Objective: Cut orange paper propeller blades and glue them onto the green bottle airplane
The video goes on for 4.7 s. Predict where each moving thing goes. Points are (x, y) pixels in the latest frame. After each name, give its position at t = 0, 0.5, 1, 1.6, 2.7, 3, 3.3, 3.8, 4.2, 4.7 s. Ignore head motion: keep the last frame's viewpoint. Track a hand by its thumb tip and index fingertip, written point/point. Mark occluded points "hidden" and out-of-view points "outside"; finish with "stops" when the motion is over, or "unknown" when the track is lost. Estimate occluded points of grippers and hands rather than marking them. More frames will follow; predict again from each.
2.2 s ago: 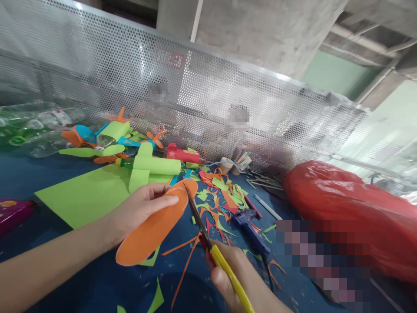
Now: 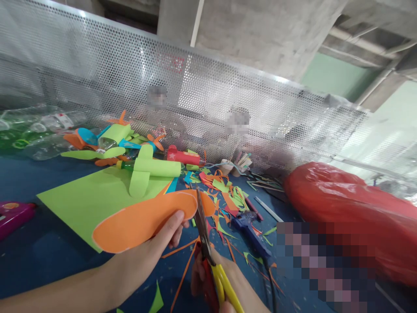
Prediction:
orange paper blade: (146, 220) (149, 218) (147, 209) (150, 192) (154, 177) (152, 182) (152, 184) (156, 189) stops
left hand: (182, 209)/(171, 241) (183, 210)/(177, 234) (182, 203)/(176, 229) (174, 199)/(172, 218) (167, 192)/(161, 212) (173, 192)/(165, 211) (176, 199)/(166, 216) (183, 205)/(186, 210) stops
right hand: (226, 306)/(205, 282) (222, 291)/(210, 283) (218, 289)/(210, 281) (220, 288)/(215, 284) (215, 292)/(212, 287) (214, 290)/(211, 287) (208, 279)/(210, 284) (193, 263)/(207, 280) (210, 278)/(210, 283) (214, 282)/(213, 284)

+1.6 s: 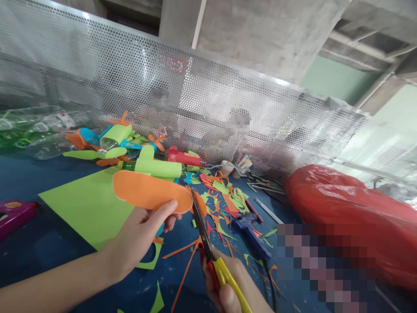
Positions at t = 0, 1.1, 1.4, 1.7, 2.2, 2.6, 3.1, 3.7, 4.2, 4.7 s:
orange paper blade: (152, 192) (156, 178) (154, 183) (154, 184) (159, 189) (159, 190) (159, 189) (162, 187) (164, 186) (167, 191)
left hand: (175, 200)/(174, 219) (169, 192)/(163, 212) (175, 193)/(167, 211) (178, 199)/(168, 216) (184, 206)/(187, 211) (184, 208)/(188, 215) (184, 208)/(188, 214) (180, 206)/(180, 216) (180, 204)/(181, 216) (184, 210)/(182, 224)
right hand: (222, 289)/(216, 284) (217, 292)/(213, 288) (216, 291)/(213, 288) (210, 280)/(211, 285) (195, 264)/(208, 281) (212, 278)/(211, 284) (216, 283)/(214, 285) (215, 292)/(210, 282) (217, 298)/(209, 282) (225, 308)/(211, 284)

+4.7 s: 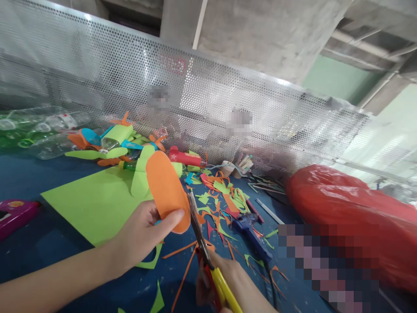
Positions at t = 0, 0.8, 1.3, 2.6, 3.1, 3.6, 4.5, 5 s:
orange paper blade: (167, 191) (171, 197) (168, 199) (174, 201) (175, 204) (176, 206) (174, 207) (176, 216)
left hand: (185, 210)/(182, 224) (188, 215)/(188, 228) (184, 202)/(182, 216) (180, 199)/(181, 209) (181, 201)/(180, 213) (181, 202)/(184, 212) (180, 194)/(182, 209) (179, 197)/(181, 210)
right hand: (224, 308)/(211, 284) (214, 290)/(210, 282) (213, 292)/(209, 284) (218, 303)/(209, 287) (218, 300)/(209, 287) (215, 295)/(207, 286) (215, 300)/(211, 287) (220, 293)/(210, 284)

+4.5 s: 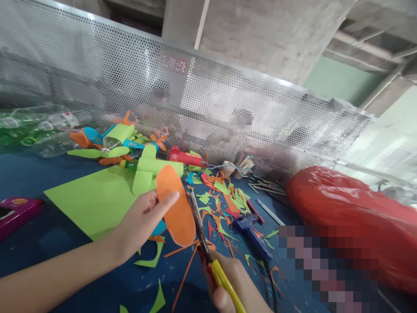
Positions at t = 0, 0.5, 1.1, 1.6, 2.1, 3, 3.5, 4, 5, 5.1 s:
orange paper blade: (176, 206) (178, 215) (181, 221) (181, 221) (181, 220) (186, 235) (186, 235) (191, 223) (185, 199) (184, 200)
scissors with yellow and red handles: (209, 258) (210, 260) (211, 260) (211, 261) (210, 260) (213, 263) (212, 261) (229, 226) (212, 249) (212, 251)
left hand: (182, 193)/(184, 208) (181, 197)/(183, 209) (183, 202)/(183, 216) (185, 201)/(184, 218) (184, 193)/(187, 199) (186, 204)/(187, 217) (186, 203)/(187, 215) (188, 209)/(185, 213) (187, 202)/(192, 204) (188, 202)/(194, 200)
right hand: (217, 297)/(212, 285) (222, 291)/(211, 283) (217, 299)/(210, 286) (218, 300)/(213, 287) (219, 300)/(219, 294) (221, 299)/(205, 285) (217, 294)/(208, 285) (198, 243)/(210, 244) (224, 265)/(204, 280) (221, 268)/(205, 283)

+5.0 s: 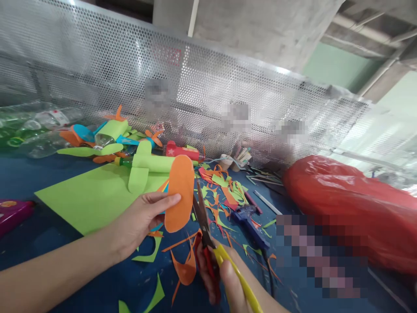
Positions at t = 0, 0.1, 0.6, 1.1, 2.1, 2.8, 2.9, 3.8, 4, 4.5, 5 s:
orange paper blade: (180, 194) (179, 195) (179, 195) (176, 199) (176, 198) (176, 198) (177, 198) (177, 200) (175, 200) (176, 202) (181, 215)
scissors with yellow and red handles: (208, 242) (208, 244) (207, 249) (208, 250) (208, 249) (208, 249) (208, 249) (209, 249) (208, 249) (206, 252) (208, 253)
left hand: (183, 196)/(188, 198) (183, 197)/(189, 195) (183, 197)/(181, 209) (186, 201)/(187, 202) (186, 200)/(188, 196) (185, 200)/(189, 197) (185, 201)/(189, 198) (181, 189)/(186, 197) (176, 186)/(183, 194) (180, 189)/(185, 191) (186, 200)/(186, 210)
right hand: (220, 257)/(202, 272) (216, 261)/(202, 275) (215, 279)/(200, 276) (215, 286)/(199, 271) (215, 278)/(208, 277) (210, 279)/(208, 275) (211, 279)/(207, 275) (211, 275)/(214, 283) (210, 281)/(214, 283) (218, 290)/(210, 287) (220, 299)/(205, 283)

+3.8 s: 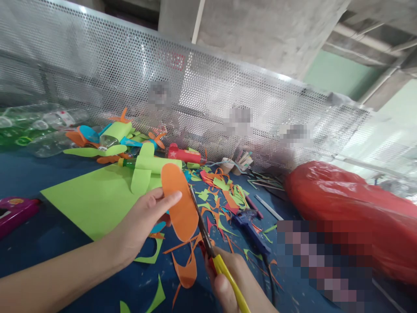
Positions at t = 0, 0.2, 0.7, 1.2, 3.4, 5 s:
orange paper blade: (180, 203) (179, 202) (179, 204) (184, 217) (186, 225) (191, 236)
left hand: (184, 192)/(189, 200) (180, 189)/(186, 196) (184, 192)/(188, 194) (190, 203)/(189, 213) (187, 201)/(185, 215) (190, 212)/(186, 229)
right hand: (214, 277)/(215, 286) (213, 282)/(216, 286) (221, 292)/(212, 291) (223, 301)/(207, 286) (221, 292)/(206, 288) (223, 280)/(198, 280)

